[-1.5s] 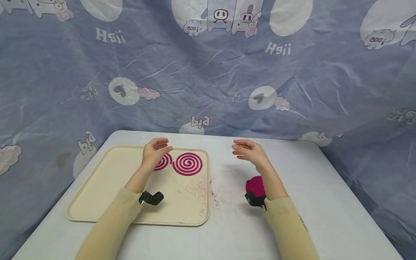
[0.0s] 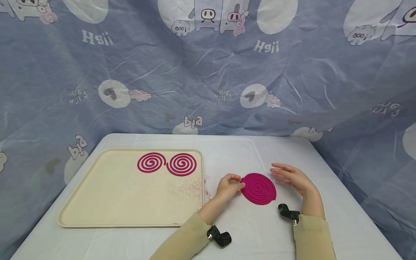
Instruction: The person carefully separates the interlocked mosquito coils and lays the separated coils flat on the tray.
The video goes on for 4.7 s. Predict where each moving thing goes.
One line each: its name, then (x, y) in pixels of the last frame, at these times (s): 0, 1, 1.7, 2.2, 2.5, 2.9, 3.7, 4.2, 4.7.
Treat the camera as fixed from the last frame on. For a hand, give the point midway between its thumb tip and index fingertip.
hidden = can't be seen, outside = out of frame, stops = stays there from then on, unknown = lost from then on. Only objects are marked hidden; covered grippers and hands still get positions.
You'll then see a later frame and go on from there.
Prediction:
magenta spiral mosquito coil: (258, 188) (260, 189) (244, 173) (220, 165) (213, 165) (208, 161) (204, 155) (206, 157) (207, 157)
magenta spiral mosquito coil: (258, 188) (260, 189) (244, 173) (220, 165) (213, 165) (208, 161) (204, 155) (206, 157) (207, 157)
left hand: (248, 181) (250, 185) (235, 167) (211, 156) (205, 156) (210, 158) (207, 152) (210, 154) (211, 155)
right hand: (279, 168) (275, 176) (263, 161) (239, 158) (227, 159) (219, 157) (211, 154) (214, 155) (215, 155)

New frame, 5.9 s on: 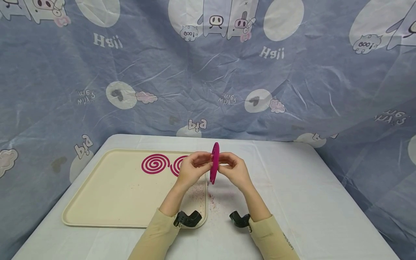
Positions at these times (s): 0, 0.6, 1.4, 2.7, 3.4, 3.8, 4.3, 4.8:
magenta spiral mosquito coil: (214, 163) (212, 164) (213, 166) (211, 171) (211, 175) (212, 176) (210, 178) (208, 177)
magenta spiral mosquito coil: (215, 163) (216, 164) (216, 166) (217, 172) (219, 175) (220, 177) stops
right hand: (220, 161) (221, 162) (221, 164) (222, 165) (221, 167) stops

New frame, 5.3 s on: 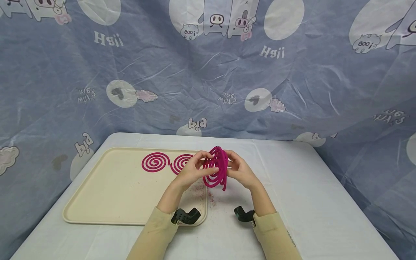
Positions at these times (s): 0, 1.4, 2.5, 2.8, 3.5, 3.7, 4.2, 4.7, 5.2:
magenta spiral mosquito coil: (213, 170) (213, 168) (211, 169) (209, 169) (203, 172) (202, 169) (204, 163) (204, 153) (204, 170)
magenta spiral mosquito coil: (222, 168) (222, 167) (226, 169) (228, 168) (225, 177) (226, 175) (227, 168) (227, 156) (228, 173)
left hand: (220, 164) (218, 168) (216, 170) (214, 167) (203, 165) (203, 163) (202, 156) (201, 149) (207, 163)
right hand: (224, 162) (226, 163) (229, 164) (234, 161) (234, 165) (235, 166) (236, 157) (240, 148) (237, 163)

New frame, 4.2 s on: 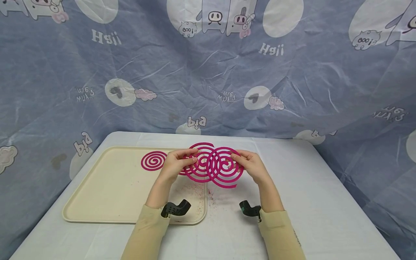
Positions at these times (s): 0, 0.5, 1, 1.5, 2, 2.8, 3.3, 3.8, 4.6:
magenta spiral mosquito coil: (203, 162) (203, 152) (203, 168) (205, 153) (204, 169) (205, 155) (205, 165) (203, 153) (200, 163)
magenta spiral mosquito coil: (226, 167) (226, 154) (227, 171) (226, 153) (225, 169) (227, 155) (226, 163) (225, 151) (228, 162)
left hand: (201, 155) (200, 148) (206, 162) (204, 149) (206, 163) (206, 151) (208, 158) (204, 147) (203, 156)
right hand: (235, 155) (240, 147) (236, 161) (240, 146) (235, 160) (239, 148) (236, 154) (238, 145) (235, 156)

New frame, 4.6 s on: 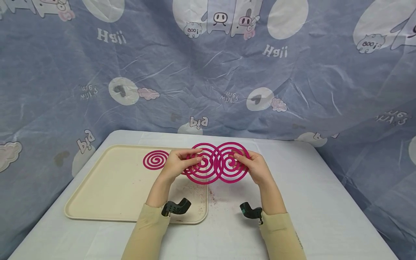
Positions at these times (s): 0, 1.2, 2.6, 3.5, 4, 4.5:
magenta spiral mosquito coil: (203, 163) (208, 157) (209, 170) (207, 175) (203, 165) (200, 153)
magenta spiral mosquito coil: (231, 162) (233, 153) (234, 163) (236, 162) (237, 162) (238, 152)
left hand: (206, 156) (209, 149) (209, 160) (210, 159) (202, 150) (191, 143)
right hand: (238, 157) (242, 149) (242, 156) (245, 151) (248, 153) (255, 144)

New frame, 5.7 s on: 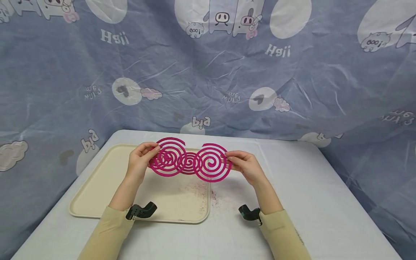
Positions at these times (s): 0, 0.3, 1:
magenta spiral mosquito coil: (168, 157) (157, 163) (146, 175)
magenta spiral mosquito coil: (212, 162) (205, 171) (187, 184)
left hand: (162, 146) (152, 153) (143, 162)
right hand: (232, 156) (223, 157) (207, 176)

